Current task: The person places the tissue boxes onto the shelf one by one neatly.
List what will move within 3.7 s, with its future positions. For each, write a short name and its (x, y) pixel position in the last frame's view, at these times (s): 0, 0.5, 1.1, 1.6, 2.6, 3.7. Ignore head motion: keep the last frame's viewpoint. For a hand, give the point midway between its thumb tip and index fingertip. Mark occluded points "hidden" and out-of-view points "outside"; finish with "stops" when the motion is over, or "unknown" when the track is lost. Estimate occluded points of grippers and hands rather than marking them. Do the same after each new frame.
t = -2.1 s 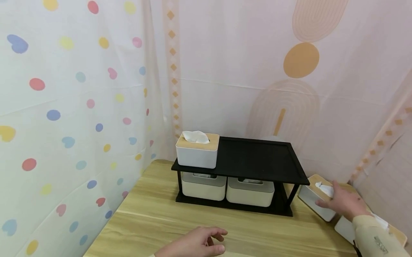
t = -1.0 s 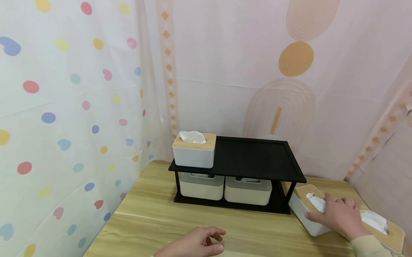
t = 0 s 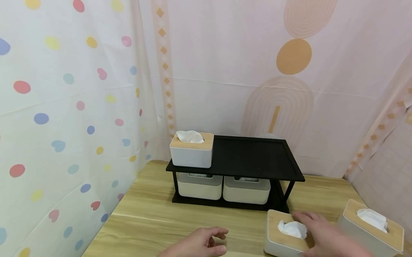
white tissue box with wooden lid: (290, 234) (244, 229) (240, 230) (240, 230) (239, 227) (244, 217)
left hand: (216, 239) (212, 225) (210, 224) (210, 223) (209, 220) (212, 210)
right hand: (283, 230) (240, 225) (250, 221) (252, 223) (251, 220) (256, 211)

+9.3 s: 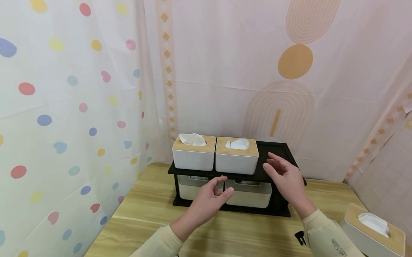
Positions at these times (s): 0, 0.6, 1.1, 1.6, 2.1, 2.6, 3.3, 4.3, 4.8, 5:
white tissue box with wooden lid: (372, 232) (372, 232) (372, 232) (360, 234) (311, 242) (258, 239) (242, 237) (242, 231) (246, 230) (249, 228)
left hand: (221, 182) (223, 201) (226, 226) (225, 234) (227, 239) (224, 233) (213, 230) (212, 219) (214, 218) (217, 217)
right hand: (256, 158) (325, 179) (353, 211) (348, 231) (301, 234) (252, 232) (249, 229) (252, 221) (256, 218) (258, 217)

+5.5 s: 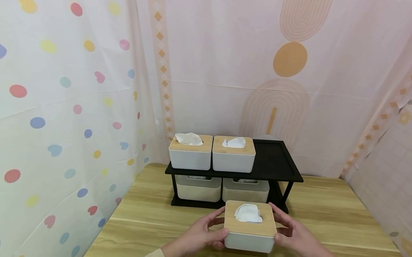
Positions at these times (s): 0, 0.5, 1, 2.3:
white tissue box with wooden lid: (250, 225) (263, 213) (279, 196) hidden
left hand: (218, 215) (229, 204) (245, 189) unknown
right hand: (260, 213) (273, 204) (292, 191) unknown

